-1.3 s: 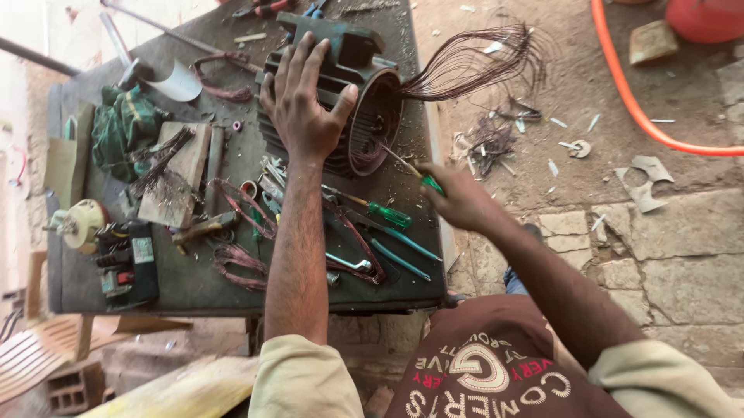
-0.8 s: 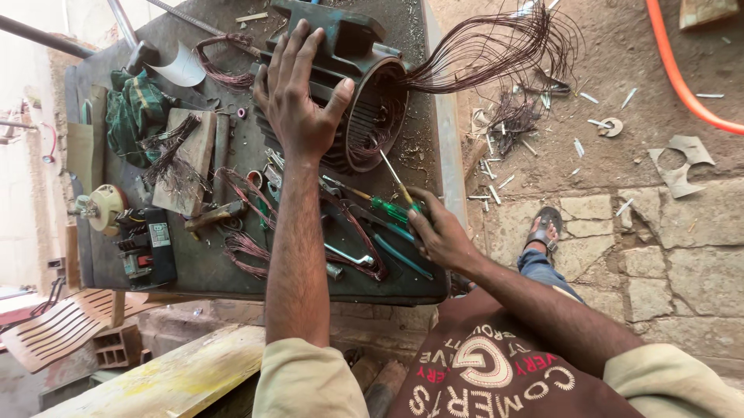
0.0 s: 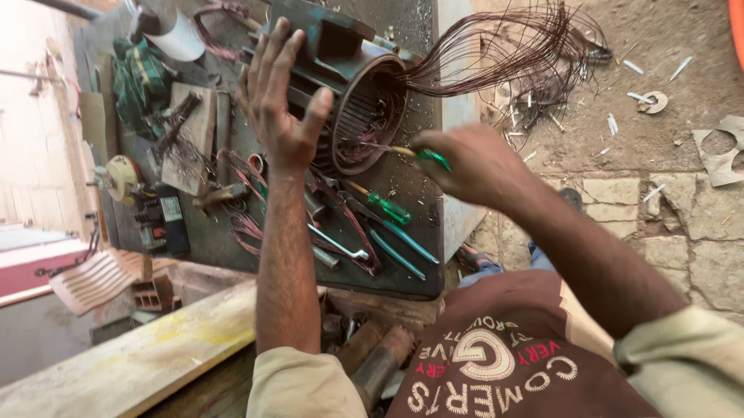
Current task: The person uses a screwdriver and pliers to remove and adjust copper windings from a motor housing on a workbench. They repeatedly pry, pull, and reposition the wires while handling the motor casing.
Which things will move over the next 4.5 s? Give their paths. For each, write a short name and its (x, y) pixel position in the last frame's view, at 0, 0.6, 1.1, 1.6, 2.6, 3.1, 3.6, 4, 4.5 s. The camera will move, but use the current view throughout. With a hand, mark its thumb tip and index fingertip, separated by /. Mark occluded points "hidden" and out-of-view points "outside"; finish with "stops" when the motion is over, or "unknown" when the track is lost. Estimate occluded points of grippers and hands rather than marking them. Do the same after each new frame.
green-handled screwdriver: (409, 152) (389, 209) (384, 229) stops
finned motor housing: (337, 87) (357, 90) (353, 84) (350, 75) stops
long bundle of copper winding wire: (488, 52) (488, 52) (488, 52) (488, 52) (502, 44) (499, 46) (498, 42) (493, 35) (499, 42)
left hand: (324, 89)/(297, 35) (330, 76)/(315, 41) (328, 62)/(316, 37) (322, 60)/(312, 36) (320, 59)/(307, 38) (319, 55)/(304, 36) (317, 59)/(303, 41) stops
right hand: (425, 167)/(417, 156) (409, 237)/(397, 212) (390, 140)/(386, 100) (371, 145)/(372, 91) (400, 134)/(402, 110) (406, 115)/(396, 105) (391, 105)/(385, 96) (397, 118)/(391, 108) (401, 118)/(395, 109)

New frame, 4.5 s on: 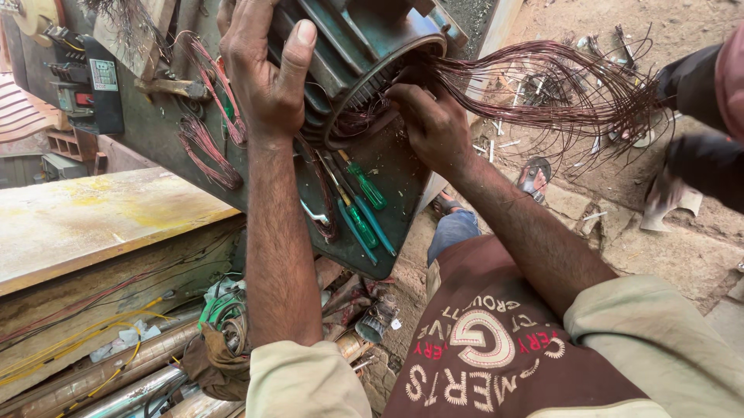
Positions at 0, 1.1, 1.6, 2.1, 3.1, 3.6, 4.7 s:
finned motor housing: (349, 55) (332, 34) (317, 49) (315, 50) (313, 60) (322, 58) (335, 48)
long bundle of copper winding wire: (541, 85) (529, 100) (525, 96) (527, 93) (523, 92) (523, 103) (546, 86)
left hand: (306, 29)/outside (305, 28)/outside (300, 51)/outside (298, 52)/outside (293, 54)/outside (291, 51)/outside (312, 37)/outside
right hand: (396, 105)/(392, 94) (390, 114)/(377, 87) (382, 117)/(379, 102) (381, 121)/(371, 108) (388, 124)/(374, 108) (376, 117)/(371, 99) (377, 127)/(376, 98)

